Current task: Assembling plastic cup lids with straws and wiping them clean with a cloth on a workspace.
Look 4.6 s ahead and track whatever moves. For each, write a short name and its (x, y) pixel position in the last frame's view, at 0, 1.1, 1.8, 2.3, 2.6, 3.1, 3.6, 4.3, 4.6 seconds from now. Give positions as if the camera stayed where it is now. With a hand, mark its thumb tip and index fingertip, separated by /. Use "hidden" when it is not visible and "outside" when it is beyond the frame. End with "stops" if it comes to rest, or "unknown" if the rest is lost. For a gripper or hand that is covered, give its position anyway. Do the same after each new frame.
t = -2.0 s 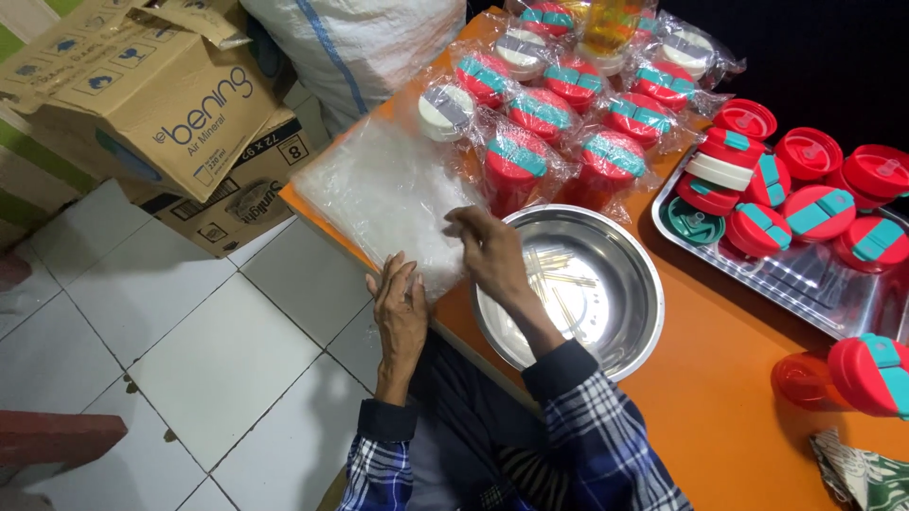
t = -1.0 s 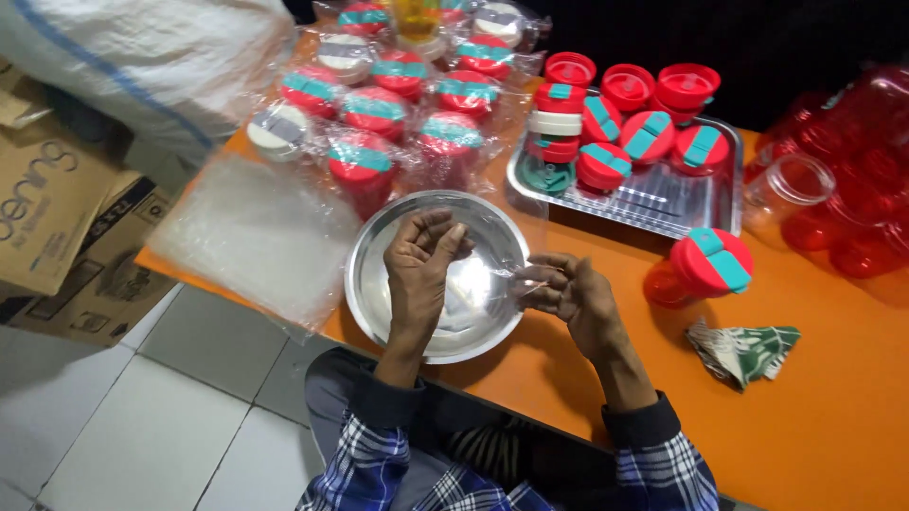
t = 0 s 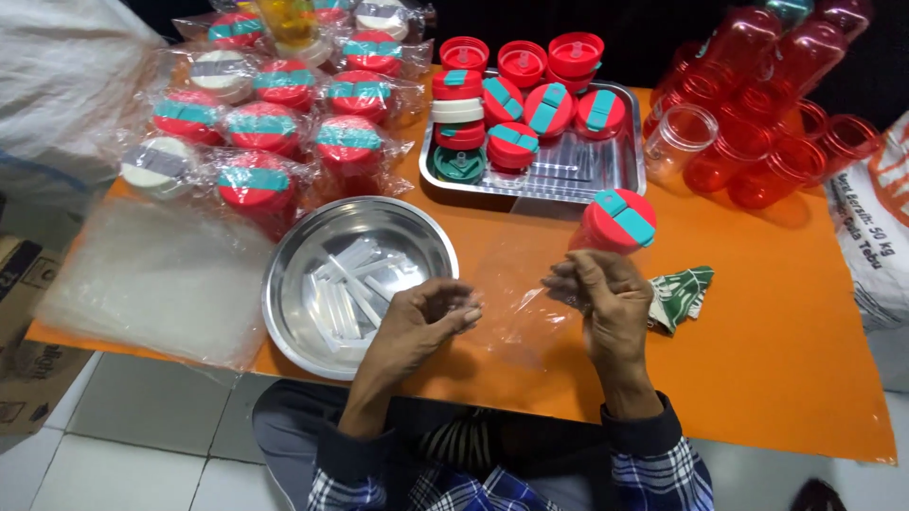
clear plastic bag: (520, 295) (520, 253) (507, 256) (516, 254) (526, 263) (547, 287) (534, 318) (531, 348) (547, 339)
left hand: (478, 313)/(474, 288) (467, 288)/(457, 269) (474, 252)/(480, 265) (468, 256)/(476, 270) (481, 262)/(486, 277) (528, 306)/(501, 282) (524, 264)/(529, 261) (545, 296)/(536, 254) (559, 301)/(565, 280)
right hand: (580, 254)/(576, 253) (544, 291)/(546, 278) (559, 300)/(565, 287) (577, 292)/(567, 300) (604, 291)/(568, 266) (599, 262)/(597, 261) (589, 290)/(580, 264) (572, 296)/(569, 290) (572, 292)/(572, 285)

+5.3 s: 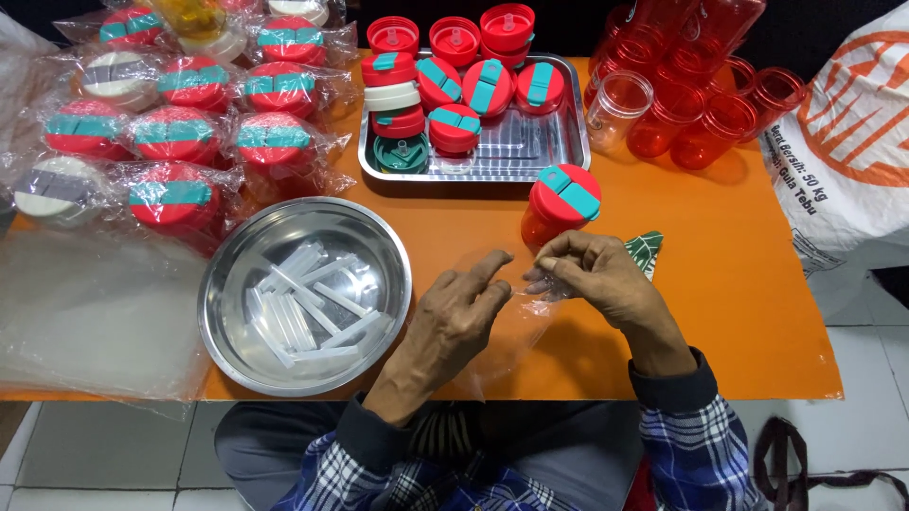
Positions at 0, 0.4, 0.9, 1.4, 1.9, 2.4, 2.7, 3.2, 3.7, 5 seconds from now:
clear plastic bag: (507, 326) (515, 322) (506, 323) (507, 315) (499, 318) (501, 315) (499, 316) (499, 308) (502, 307) (488, 281)
red tumbler with red and teal lid: (560, 206) (560, 206) (560, 206) (569, 202) (564, 193) (551, 202) (547, 210) (540, 208) (529, 211) (503, 234)
left hand: (501, 284)/(500, 294) (511, 316)/(512, 296) (495, 298)/(495, 287) (497, 277)/(492, 275) (504, 277)/(498, 275) (520, 280)/(496, 269) (522, 272)/(493, 269) (523, 275)/(497, 267) (523, 279)/(422, 177) (529, 283)/(482, 203)
right hand: (541, 262)/(533, 257) (537, 258)/(527, 253) (550, 226)/(602, 157) (541, 212)/(599, 158) (579, 175)/(588, 124) (549, 215)/(567, 135) (544, 225)/(560, 143) (532, 230)/(552, 143) (532, 232)/(539, 149) (496, 268)/(515, 171)

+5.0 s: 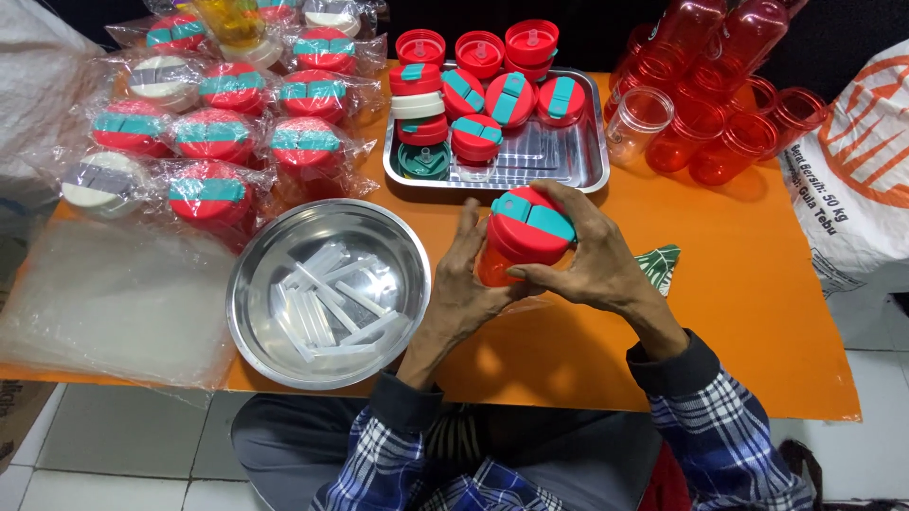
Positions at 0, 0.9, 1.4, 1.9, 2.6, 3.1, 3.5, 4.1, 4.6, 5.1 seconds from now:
clear plastic bag: (504, 284) (522, 284) (521, 284) (518, 278) (526, 287) (527, 285) (525, 277) (528, 259) stops
red tumbler with red and teal lid: (521, 238) (532, 247) (528, 251) (525, 251) (523, 268) (525, 272) (524, 269) stops
left hand: (544, 288)/(501, 209) (540, 320)/(504, 218) (534, 285)/(496, 211) (551, 290)/(510, 237) (525, 288)/(497, 237) (537, 270)/(506, 251) (495, 237)/(500, 256) (506, 229)/(498, 248) (497, 232)/(496, 224) (500, 285)/(504, 254)
right hand: (513, 271)/(535, 179) (536, 263)/(538, 185) (529, 269)/(528, 201) (521, 284)/(521, 210) (553, 241)/(555, 255) (561, 239)/(572, 261) (558, 236)/(576, 242) (529, 297)/(525, 260) (567, 273)/(561, 259) (578, 271)/(576, 245)

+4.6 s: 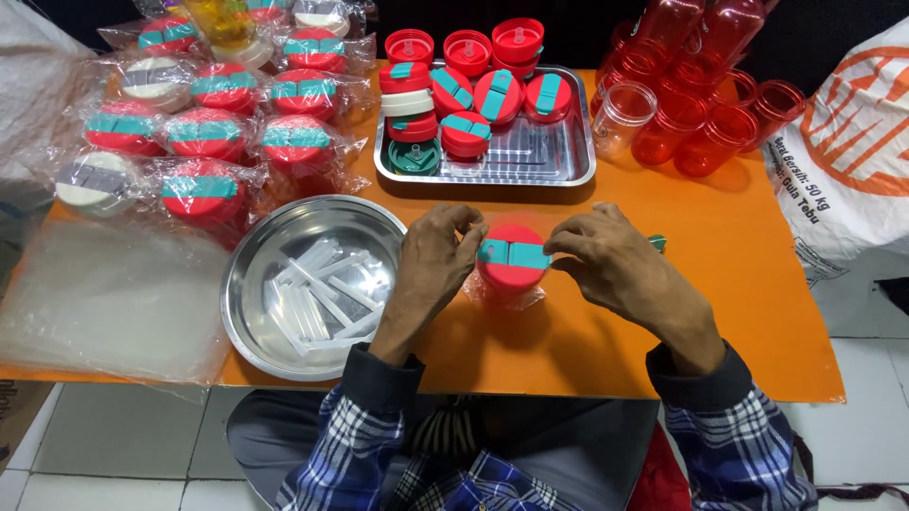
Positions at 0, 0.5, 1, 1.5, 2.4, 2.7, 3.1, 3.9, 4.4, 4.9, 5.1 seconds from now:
left hand: (482, 228)/(482, 220) (487, 280)/(490, 250) (487, 260)/(477, 257) (484, 260)/(482, 230) (497, 259)/(495, 224) (492, 249)/(489, 245) (493, 251)/(490, 237) (481, 247)/(489, 238) (472, 249)/(481, 246) (489, 237)/(484, 238) (479, 224)/(474, 230)
right hand: (553, 268)/(546, 253) (564, 265)/(561, 240) (579, 235)/(568, 231) (565, 268)/(575, 210) (529, 262)/(533, 223) (527, 252)/(527, 231) (534, 249)/(530, 231) (542, 245)/(537, 233) (545, 248)/(541, 242) (539, 229)/(541, 221) (543, 219)/(545, 217)

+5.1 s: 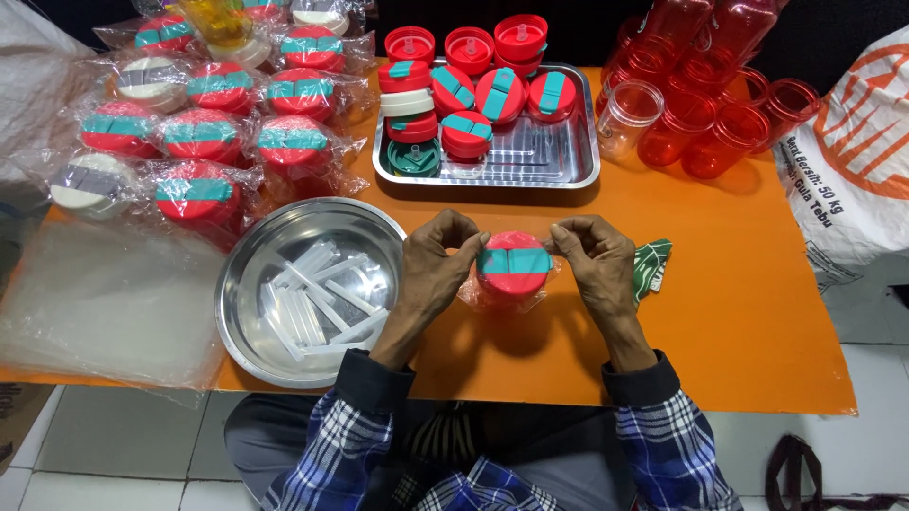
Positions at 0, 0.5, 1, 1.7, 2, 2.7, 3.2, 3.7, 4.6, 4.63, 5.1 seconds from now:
left hand: (487, 233)/(481, 239) (479, 238)/(470, 228) (474, 247)/(474, 223) (521, 265)/(526, 253) (502, 260)/(504, 232) (500, 260)/(510, 235) (510, 264)/(463, 213) (494, 246)/(473, 212) (483, 280)/(497, 260) (486, 284)/(499, 263) (495, 295)/(506, 287)
right hand: (553, 228)/(554, 226) (547, 228)/(557, 219) (546, 243)/(524, 227) (550, 243)/(527, 228) (549, 244)/(521, 229) (521, 266)/(517, 230) (533, 251)/(560, 190) (539, 254)/(546, 226) (558, 260)/(556, 253) (559, 260)/(557, 254) (586, 242)/(571, 248)

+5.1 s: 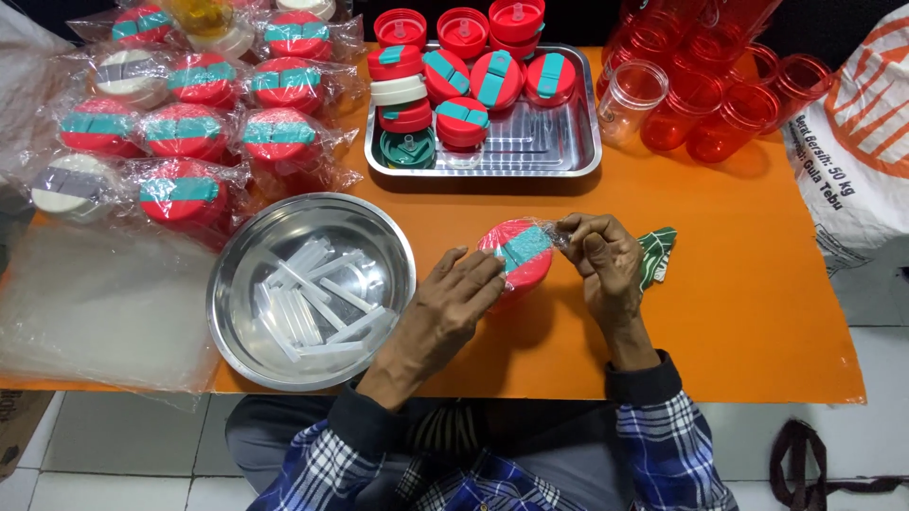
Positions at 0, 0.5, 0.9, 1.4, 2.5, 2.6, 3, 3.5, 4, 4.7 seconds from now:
clear plastic bag: (518, 254) (514, 253) (514, 238) (509, 247) (528, 258) (527, 248) (526, 264) (532, 270) (457, 183) outside
red tumbler with red and teal lid: (517, 257) (512, 256) (513, 247) (510, 255) (528, 261) (526, 251) (524, 267) (528, 277) (438, 186) outside
left hand: (495, 288)/(506, 280) (504, 299)/(514, 292) (519, 285)/(534, 277) (498, 326)/(524, 297) (505, 230)/(501, 235) (502, 230)/(501, 237) (500, 236)/(498, 249) (501, 243)/(495, 253) (405, 148)/(419, 172) outside
right hand: (589, 230)/(572, 237) (544, 227)/(559, 224) (546, 266)/(552, 227) (523, 302)/(519, 240) (522, 314)/(553, 272) (518, 311)/(519, 275) (514, 301)/(541, 255) (510, 299)/(548, 257) (438, 226)/(480, 162) (165, 43)/outside

